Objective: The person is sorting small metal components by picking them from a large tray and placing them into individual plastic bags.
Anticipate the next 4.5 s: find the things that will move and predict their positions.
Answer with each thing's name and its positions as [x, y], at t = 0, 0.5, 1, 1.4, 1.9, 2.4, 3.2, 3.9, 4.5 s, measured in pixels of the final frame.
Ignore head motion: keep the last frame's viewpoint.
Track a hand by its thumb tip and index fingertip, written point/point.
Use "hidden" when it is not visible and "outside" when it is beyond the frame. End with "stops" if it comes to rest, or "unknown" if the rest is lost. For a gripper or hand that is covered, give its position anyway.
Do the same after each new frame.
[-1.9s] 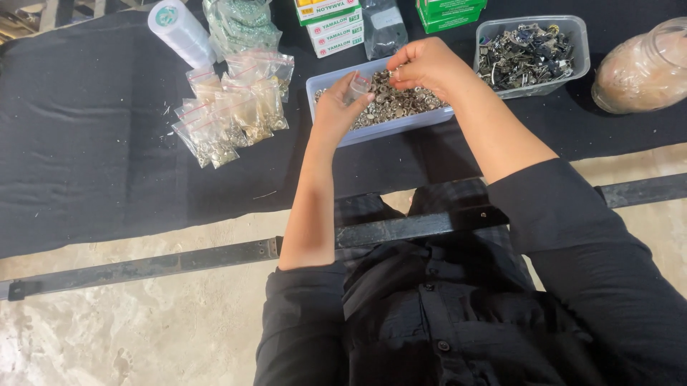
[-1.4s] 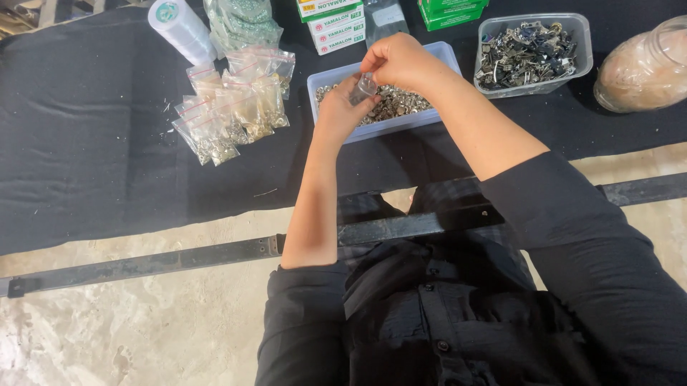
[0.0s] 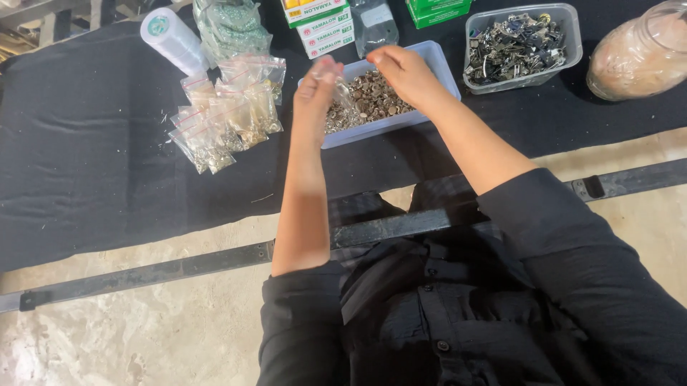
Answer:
small clear zip bag: [339, 96] [360, 85] [383, 77] [385, 80] [383, 75] [373, 74] [365, 74] [283, 93] [225, 152]
pinch of small silver metal components: [346, 110] [358, 105] [384, 96] [383, 93] [382, 89] [375, 87] [372, 85] [301, 102] [240, 160]
left hand: [332, 75]/[332, 58] [343, 64]/[361, 54] [390, 99]/[391, 91] [393, 102]/[389, 100] [382, 85]/[391, 88] [364, 74]/[377, 67] [376, 84]/[381, 75] [281, 101]/[292, 88] [223, 151]/[217, 140]
right hand: [376, 56]/[365, 59] [380, 69]/[365, 72] [390, 61]/[384, 60] [394, 61]/[390, 59] [393, 56]/[390, 60] [385, 67]/[385, 71] [381, 75]/[382, 76] [431, 114]/[429, 109] [484, 171]/[478, 165]

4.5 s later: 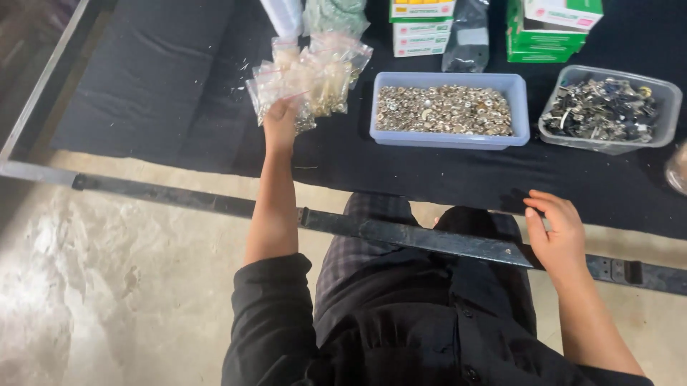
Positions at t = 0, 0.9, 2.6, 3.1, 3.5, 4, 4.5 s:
small clear zip bag: hidden hidden hidden hidden outside [457, 188] [449, 181]
left hand: [291, 106]/[288, 95] [325, 149]/[315, 127] [336, 167]/[328, 143] [335, 166]/[327, 141] [345, 153]/[335, 124] [443, 179]/[456, 169] [421, 184]/[440, 150]

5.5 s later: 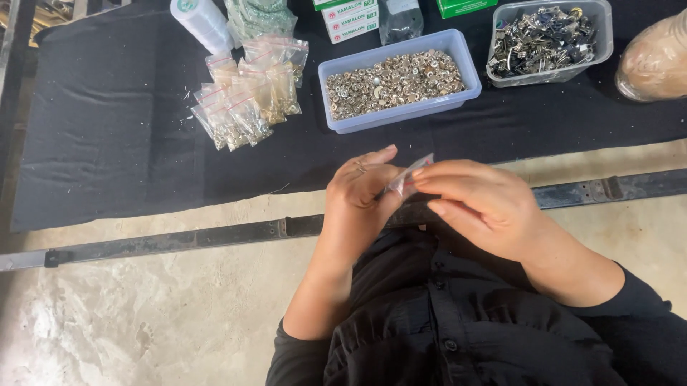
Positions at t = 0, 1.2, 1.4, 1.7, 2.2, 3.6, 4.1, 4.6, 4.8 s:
small clear zip bag: [408, 177] [400, 221] [391, 205] [385, 194] [386, 195] [368, 73] [366, 72] [363, 71] [359, 66]
pinch of small silver metal components: hidden hidden hidden hidden [390, 80] [417, 65] stops
left hand: [415, 185]/[409, 176] [410, 245]/[423, 217] [402, 223]/[410, 202] [381, 198]/[394, 176] [384, 201]/[397, 179] [381, 85]/[365, 60] [381, 83]/[363, 52] [378, 81]/[359, 52] [376, 75]/[358, 49]
right hand: [428, 202]/[421, 188] [406, 248]/[411, 246] [406, 208]/[398, 203] [402, 80]/[391, 76] [393, 85]/[394, 90] [414, 68]/[410, 61] [415, 64]/[408, 56] [401, 88]/[401, 89] [419, 77]/[413, 80]

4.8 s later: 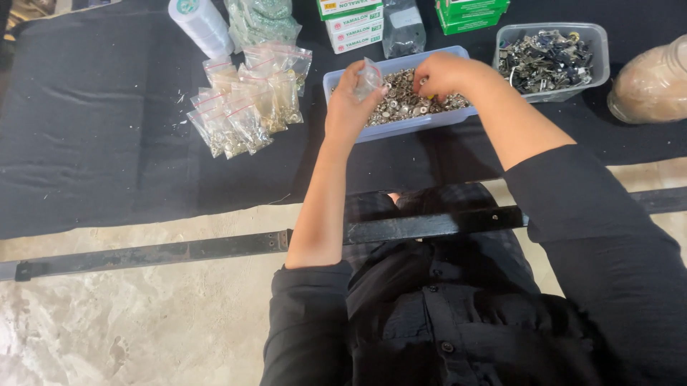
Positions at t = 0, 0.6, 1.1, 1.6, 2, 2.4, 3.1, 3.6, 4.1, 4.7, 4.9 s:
pinch of small silver metal components: [422, 84] hidden hidden hidden [418, 84] [406, 75] [385, 69] [381, 73] [378, 83] hidden hidden
left hand: [385, 90]/[366, 64] [389, 92]/[366, 68] [393, 95]/[369, 72] stops
right hand: [423, 93]/[416, 95] [446, 85]/[426, 80] [438, 87]/[415, 93] [427, 107]/[410, 103] [416, 87]/[411, 81] [402, 73]/[397, 67] [389, 72]/[380, 67] [387, 71]/[376, 68] [385, 62]/[372, 69] [409, 114]/[398, 90] [411, 116]/[399, 108]

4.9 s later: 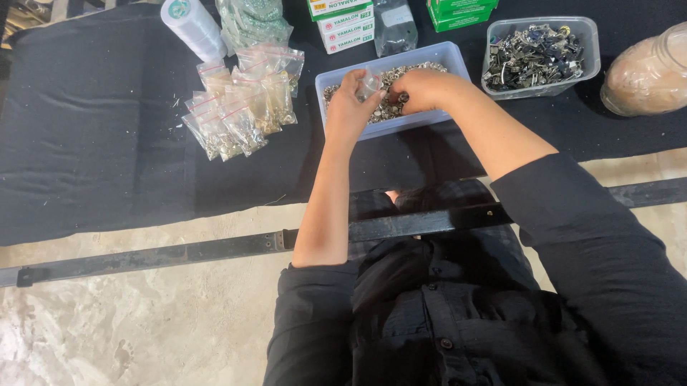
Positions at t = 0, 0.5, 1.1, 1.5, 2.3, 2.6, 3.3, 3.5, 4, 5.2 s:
small clear zip bag: [368, 85] [369, 85] [370, 84] [372, 82] [370, 83] [370, 84] [345, 79] [371, 104] [395, 129] [399, 152]
pinch of small silver metal components: [400, 99] [410, 77] [404, 71] [378, 66] [375, 69] [371, 82] hidden hidden hidden hidden
left hand: [382, 93]/[364, 73] [383, 92]/[365, 73] [385, 92]/[366, 74] [383, 93]/[367, 73] [384, 91]/[366, 73] [385, 90]/[366, 73] [329, 67]/[343, 51] [349, 84]/[376, 69] [414, 148]/[418, 141] [413, 166]/[413, 157]
right hand: [405, 113]/[393, 104] [411, 78]/[403, 70] [400, 68]/[394, 61] [382, 73]/[368, 62] [385, 67]/[366, 61] [381, 68]/[361, 60] [406, 68]/[396, 64] [396, 80]/[391, 85] [402, 111]/[407, 118] [401, 141]/[404, 147]

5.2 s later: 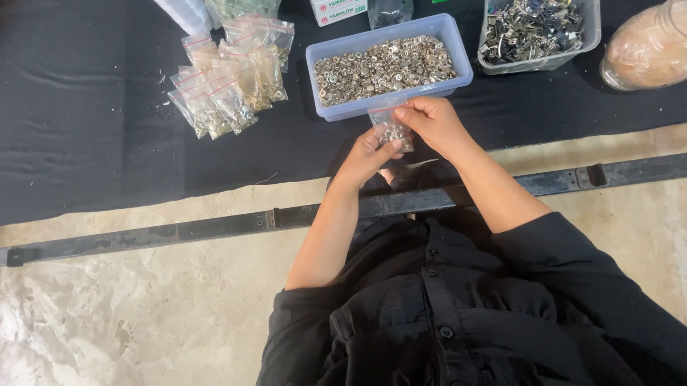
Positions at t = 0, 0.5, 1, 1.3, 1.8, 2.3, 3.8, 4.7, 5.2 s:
small clear zip bag: [392, 128] [365, 130] [246, 101] [251, 93] stops
small clear zip bag: hidden hidden hidden hidden hidden hidden outside [453, 135] [457, 156]
left hand: [405, 140]/[405, 131] [357, 130]/[365, 130] [251, 95]/[256, 100] [250, 93]/[226, 76] [298, 135]/[280, 115] [296, 136]/[281, 114] [297, 137]/[287, 116] [446, 154]/[447, 145] [429, 163]/[421, 177]
right hand: [393, 114]/[396, 121] [412, 131]/[409, 126] [419, 169]/[414, 167] [420, 166]/[415, 166] [417, 167]/[413, 166] [422, 165]/[417, 163] outside [491, 109]/[489, 127] [495, 122]/[488, 134]

